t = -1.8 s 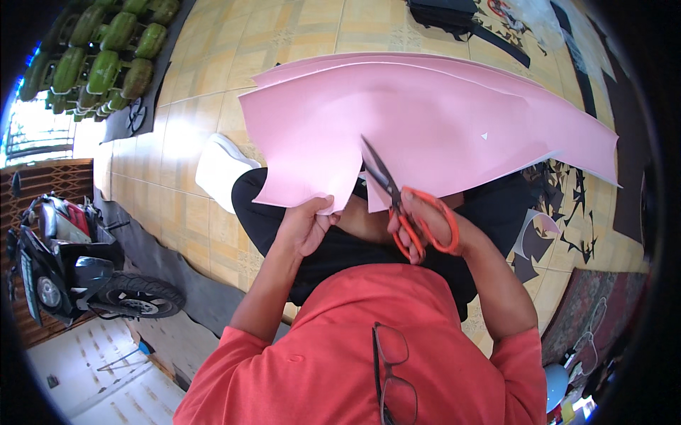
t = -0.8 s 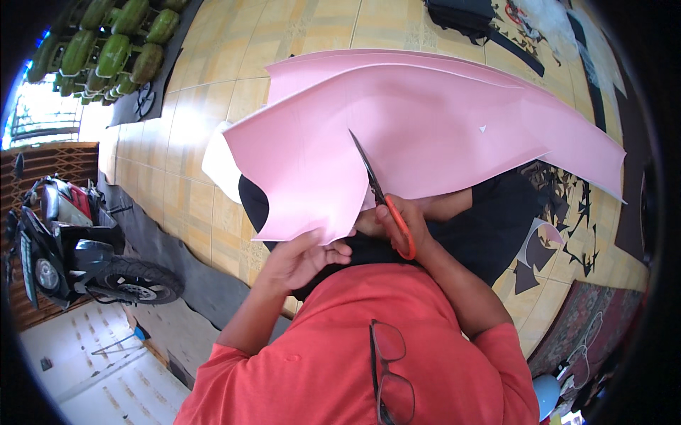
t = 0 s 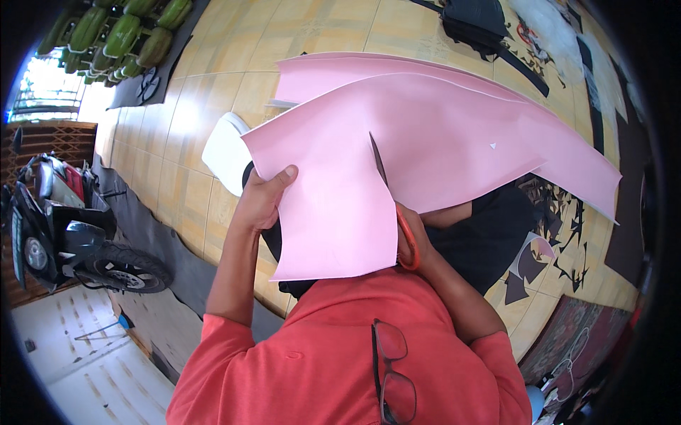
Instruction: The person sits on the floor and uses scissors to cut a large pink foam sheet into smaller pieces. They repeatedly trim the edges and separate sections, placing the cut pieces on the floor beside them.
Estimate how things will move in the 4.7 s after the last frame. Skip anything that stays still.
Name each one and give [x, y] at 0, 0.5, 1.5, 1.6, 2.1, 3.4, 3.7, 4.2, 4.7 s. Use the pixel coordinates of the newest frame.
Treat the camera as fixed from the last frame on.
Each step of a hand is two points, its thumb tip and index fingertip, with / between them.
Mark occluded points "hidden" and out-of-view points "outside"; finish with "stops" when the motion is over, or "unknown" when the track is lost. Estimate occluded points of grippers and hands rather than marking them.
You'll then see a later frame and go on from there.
orange-handled scissors: [398, 212] [379, 170] [376, 175] [376, 174] [397, 154] [471, 177] [523, 193] [522, 213] [521, 206]
large pink foam sheet: [410, 143] [403, 143] [437, 153] [437, 153] [437, 153] [437, 153] [437, 153] [452, 139] [419, 98]
cut pink foam piece with white back: hidden hidden [319, 210] [318, 210] [294, 148] [230, 151] [231, 148] [238, 154] [238, 154]
left hand: [295, 168]/[294, 148] [301, 178]/[302, 161] [293, 199]/[296, 180] [291, 199]/[294, 182] [248, 156]/[249, 145] [250, 172]/[248, 166] [228, 155]/[226, 152] [404, 164]/[417, 168] [357, 119]/[356, 110]
right hand: [384, 216]/[383, 224] [374, 216]/[371, 211] [383, 169]/[371, 201] [383, 167]/[372, 198] [373, 169]/[370, 166] [448, 190]/[444, 193] [500, 196]/[499, 198] [503, 210]/[497, 212] [502, 203]/[497, 205]

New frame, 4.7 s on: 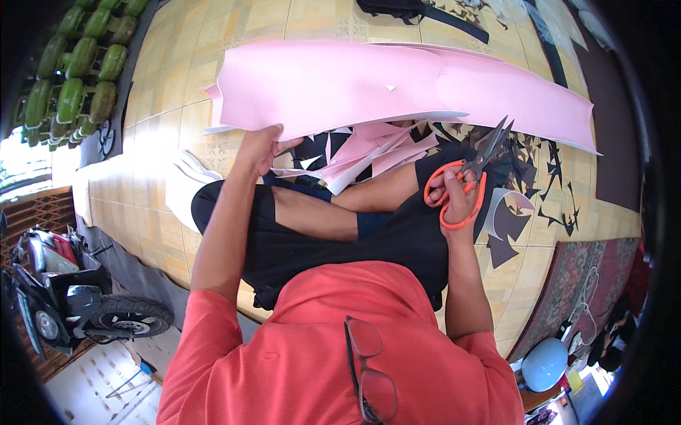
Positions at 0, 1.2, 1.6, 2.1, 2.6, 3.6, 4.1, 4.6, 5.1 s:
orange-handled scissors: [475, 168] [331, 191] [337, 187] [335, 183] [331, 186] [331, 196] [339, 193] [385, 220] [359, 210]
large pink foam sheet: [335, 87] [327, 108] [332, 108] [335, 113] [333, 118] [322, 124] [315, 120] [345, 113] [326, 130]
left hand: [283, 126]/[283, 116] [304, 152]/[297, 140] [310, 151]/[302, 138] [306, 157]/[304, 149] [300, 166]/[300, 158] [286, 190]/[288, 178] [242, 160]/[248, 146] [288, 141]/[285, 126] [254, 166]/[252, 152]
right hand: [452, 170]/[447, 174] [324, 192]/[324, 217] [331, 187]/[325, 209] [333, 182]/[328, 209] [335, 187]/[325, 213] [336, 194]/[332, 221] [331, 205]/[343, 204] [398, 229]/[373, 243] [372, 211]/[354, 236]

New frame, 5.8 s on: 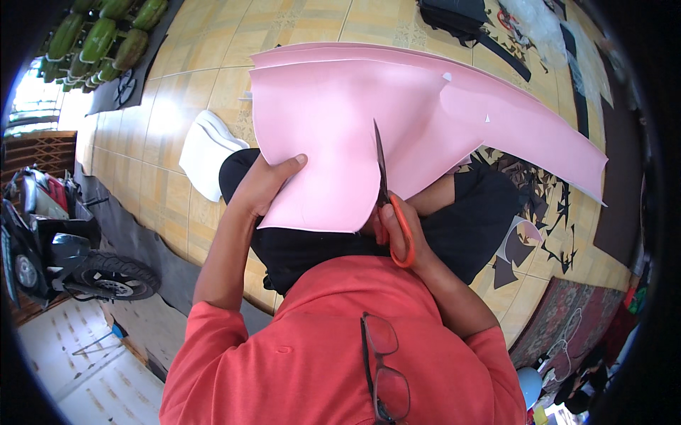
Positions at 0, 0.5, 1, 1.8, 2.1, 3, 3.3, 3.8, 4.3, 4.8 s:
orange-handled scissors: [385, 198] [383, 198] [377, 188] [358, 151] [377, 148] [416, 146] [428, 159] [457, 177] [449, 184] [469, 199]
large pink foam sheet: [367, 133] [368, 147] [371, 153] [412, 126] [412, 126] [412, 126] [412, 126] [412, 126] [412, 126] [395, 132]
cut pink foam piece with white back: hidden hidden hidden [293, 172] [271, 147] [213, 171] [146, 138] [208, 151] stops
left hand: [305, 158]/[298, 143] [306, 183]/[299, 167] [310, 195]/[308, 179] [290, 200]/[291, 184] [266, 166]/[262, 154] [159, 172]/[165, 165] [152, 161]/[149, 153] [228, 154]/[221, 148] [380, 176]/[412, 199] [397, 186]/[402, 176]
right hand: [385, 205]/[382, 221] [369, 202]/[371, 212] [362, 193]/[364, 206] [366, 146]/[356, 180] [374, 149]/[356, 167] [395, 176]/[394, 162] [408, 180]/[405, 174] [434, 191]/[433, 192] [429, 187]/[428, 187] [450, 194]/[451, 192]

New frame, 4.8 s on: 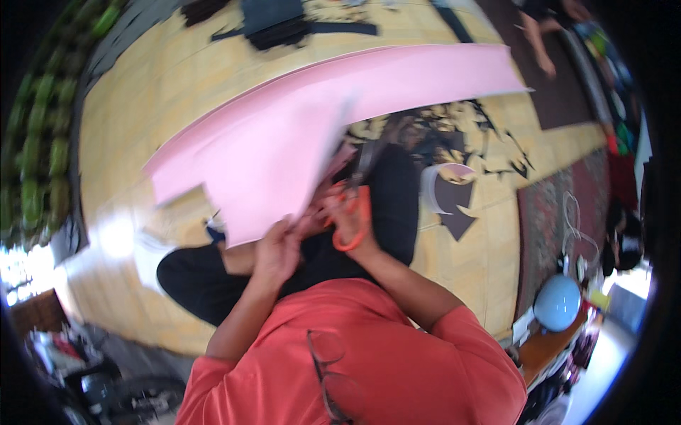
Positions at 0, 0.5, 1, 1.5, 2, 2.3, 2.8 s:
orange-handled scissors: [355, 191] [381, 215] [321, 180] [274, 215] [283, 229] stops
large pink foam sheet: [275, 168] [313, 141] [199, 115] [203, 132] [215, 140] [231, 142] [253, 152]
left hand: [287, 220]/[290, 207] [209, 234]/[252, 204] [158, 200]/[150, 182] [156, 216]/[148, 201] [163, 212]/[158, 196] [178, 216]/[175, 198] [193, 216]/[189, 198]
right hand: [331, 200]/[336, 195] [351, 194]/[352, 177] [310, 204]/[306, 194] [268, 236]/[271, 221] [275, 242]/[289, 248] [280, 242]/[291, 248] [284, 235]/[288, 252]

